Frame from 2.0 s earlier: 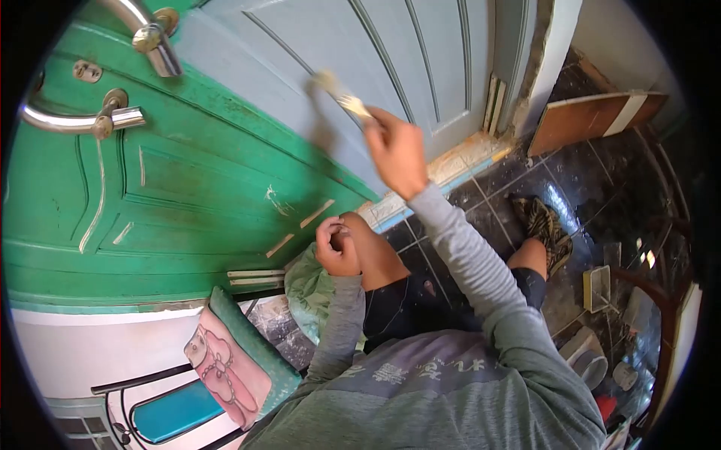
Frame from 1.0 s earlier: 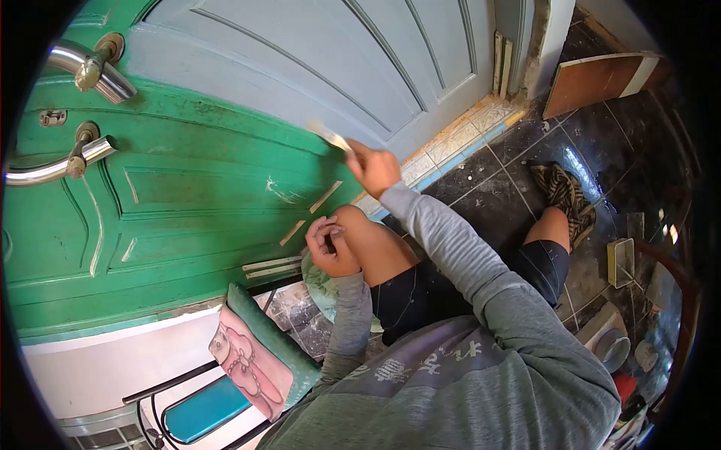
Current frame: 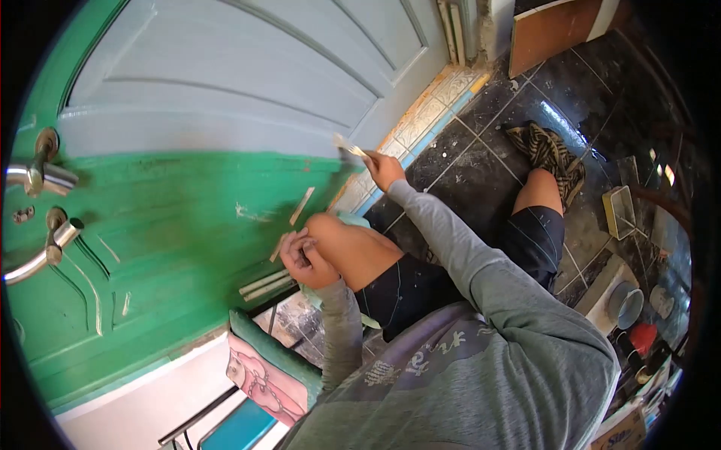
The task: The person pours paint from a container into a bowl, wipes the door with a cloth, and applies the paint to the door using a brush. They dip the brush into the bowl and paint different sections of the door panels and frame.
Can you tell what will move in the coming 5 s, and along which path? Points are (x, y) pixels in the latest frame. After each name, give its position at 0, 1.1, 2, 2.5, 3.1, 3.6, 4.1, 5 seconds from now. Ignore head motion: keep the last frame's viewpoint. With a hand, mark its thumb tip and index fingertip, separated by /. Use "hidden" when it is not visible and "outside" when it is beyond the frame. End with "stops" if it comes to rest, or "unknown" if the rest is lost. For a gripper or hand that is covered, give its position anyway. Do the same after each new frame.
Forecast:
paintbrush with orange handle: (357, 152) (352, 114) (434, 16) outside outside outside (603, 196) (603, 219)
left hand: (307, 244)/(294, 233) (308, 238)/(297, 227) (312, 224)/(293, 220) (322, 204)/(301, 199) (331, 199)/(318, 193) (324, 199)/(318, 192) (494, 167)/(489, 163) (562, 188)/(559, 183)
right hand: (364, 159)/(363, 152) (364, 126)/(363, 118) (437, 19)/(444, 16) outside outside outside (597, 212)/(595, 205) (599, 233)/(590, 217)

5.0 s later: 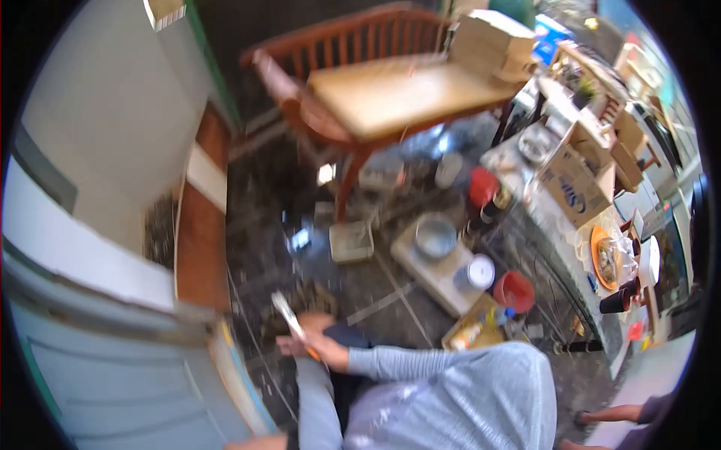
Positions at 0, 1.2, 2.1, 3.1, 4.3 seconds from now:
paintbrush with orange handle: (294, 325) (346, 241) (334, 260) (327, 262) hidden
left hand: (294, 328)/(295, 325) (272, 309)/(255, 315) (315, 282)/(314, 282) (299, 312)/(296, 325) (286, 298)/(285, 297)
right hand: (302, 333)/(291, 337) (347, 243)/(352, 243) (334, 260)/(337, 257) (328, 259)/(329, 255) (331, 264)/(335, 260)

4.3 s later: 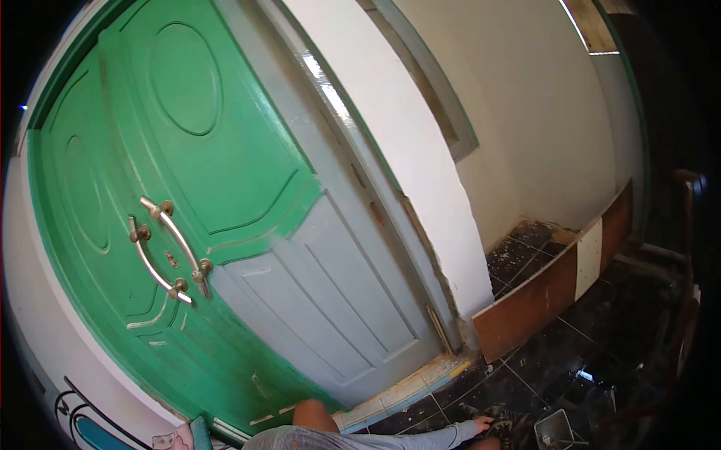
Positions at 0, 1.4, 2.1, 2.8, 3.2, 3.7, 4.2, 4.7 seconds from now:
paintbrush with orange handle: hidden (551, 442) (515, 425) outside hidden hidden hidden hidden
brown and black striped cloth: (508, 432) (493, 434) (498, 428) (488, 426) (492, 418) stops
left hand: (511, 415)/(512, 413) (484, 419)/(487, 417) (495, 415)/(495, 414) (476, 405)/(472, 403) outside unknown
right hand: (552, 447)/(557, 447) (550, 444)/(552, 447) (520, 432)/(521, 433) outside unknown

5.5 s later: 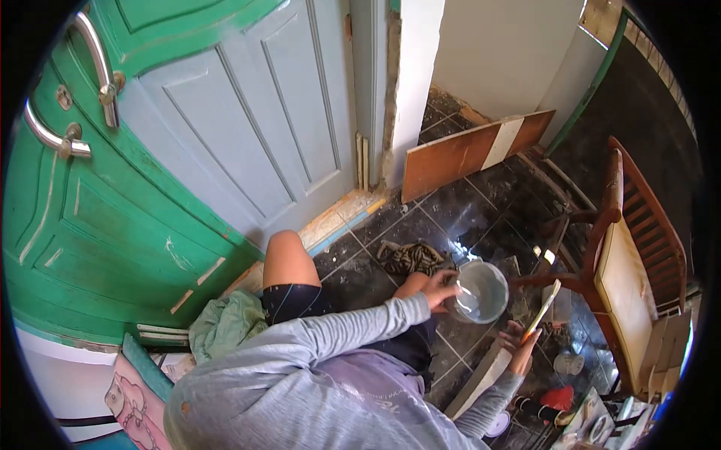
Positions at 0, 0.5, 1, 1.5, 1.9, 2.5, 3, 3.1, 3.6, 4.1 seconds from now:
paintbrush with orange handle: (541, 313) (452, 263) (367, 246) (355, 248) (353, 245) (389, 238) (365, 234) (356, 235) (403, 231) (402, 228)
round gray paint bowl: (478, 292) (399, 264) (362, 262) (353, 260) (351, 259) (351, 250) (353, 247) (354, 247) (353, 245) (344, 239)
left hand: (462, 290)/(457, 272) (375, 269)/(374, 252) (336, 272)/(332, 257) (329, 271)/(325, 257) (327, 269)/(323, 256) (327, 262)/(321, 249) (330, 258)/(321, 246) (332, 257)/(324, 245) (329, 258)/(320, 246) (321, 252)/(313, 241)
right hand: (537, 329)/(516, 325) (465, 273)/(470, 263) (372, 250)/(377, 241) (357, 255)/(359, 236) (354, 251)/(358, 239) (397, 237)/(403, 232) (367, 236)/(378, 230) (361, 237)/(372, 231) (406, 234)/(416, 232) (409, 228)/(418, 228)

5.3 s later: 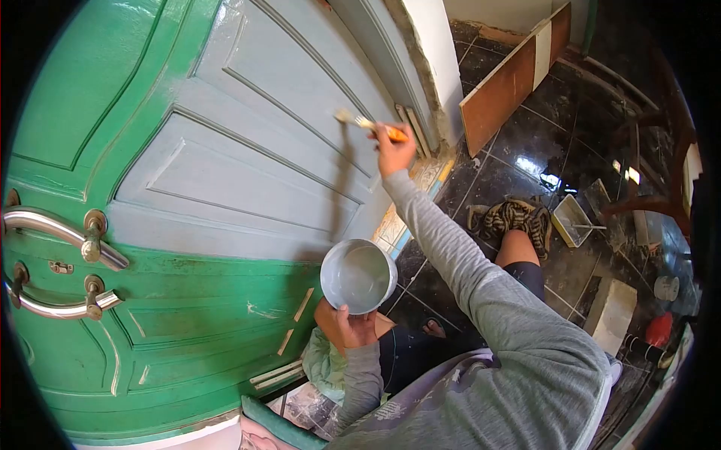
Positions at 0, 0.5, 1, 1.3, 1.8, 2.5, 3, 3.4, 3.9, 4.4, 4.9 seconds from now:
paintbrush with orange handle: (371, 126) (339, 88) (328, 62) (399, 160) (399, 169) (387, 163) (352, 110) (345, 115) (290, 60) (376, 245) (392, 248)
round gray paint bowl: (358, 276) (352, 286) (353, 289) (351, 290) (349, 294) (351, 293) (347, 289) (343, 292) (347, 290) (375, 263) (390, 256)
left hand: (343, 306)/(340, 288) (337, 316)/(334, 297) (338, 319)/(334, 299) (334, 320)/(332, 299) (333, 322)/(332, 304) (335, 322)/(333, 303) (331, 319)/(331, 299) (328, 324)/(324, 304) (330, 320)/(326, 300) (356, 293)/(348, 279) (373, 284)/(359, 270)
right hand: (379, 124)/(385, 128) (349, 85)/(359, 91) (339, 57)/(346, 64) (399, 156)/(407, 159) (401, 165)/(406, 169) (386, 159)/(391, 164) (353, 105)/(363, 112) (348, 105)/(358, 111) (305, 54)/(316, 62) (386, 249)/(373, 236) (401, 251)/(391, 240)

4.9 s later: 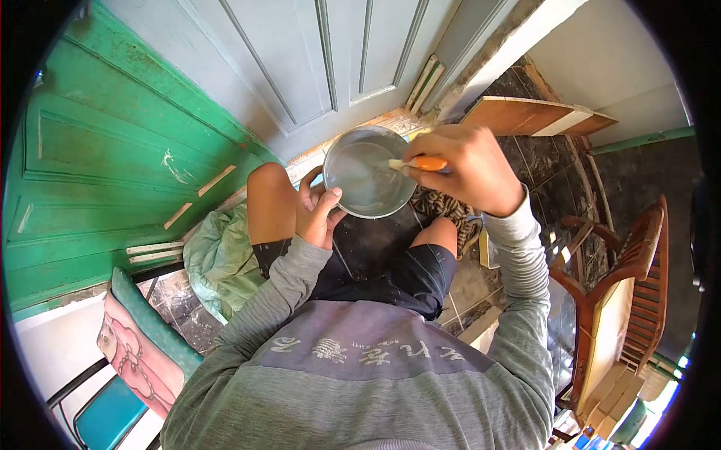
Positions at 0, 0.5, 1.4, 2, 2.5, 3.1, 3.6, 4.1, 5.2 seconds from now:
paintbrush with orange handle: (411, 164) (449, 149) outside outside outside outside outside outside outside
round gray paint bowl: (370, 172) (360, 160) (318, 114) (299, 139) (295, 142) (300, 149) (299, 155) (306, 151) (294, 155)
left hand: (339, 190)/(324, 168) (328, 179)/(316, 157) (281, 143)/(277, 131) (264, 169)/(265, 154) (257, 169)/(271, 156) (266, 178)/(268, 161) (261, 187)/(272, 171) (269, 182)/(271, 166) (258, 188)/(267, 170)
right hand: (417, 173)/(417, 157) (468, 141)/(475, 147) (491, 4)/(486, 16) outside outside outside outside outside outside

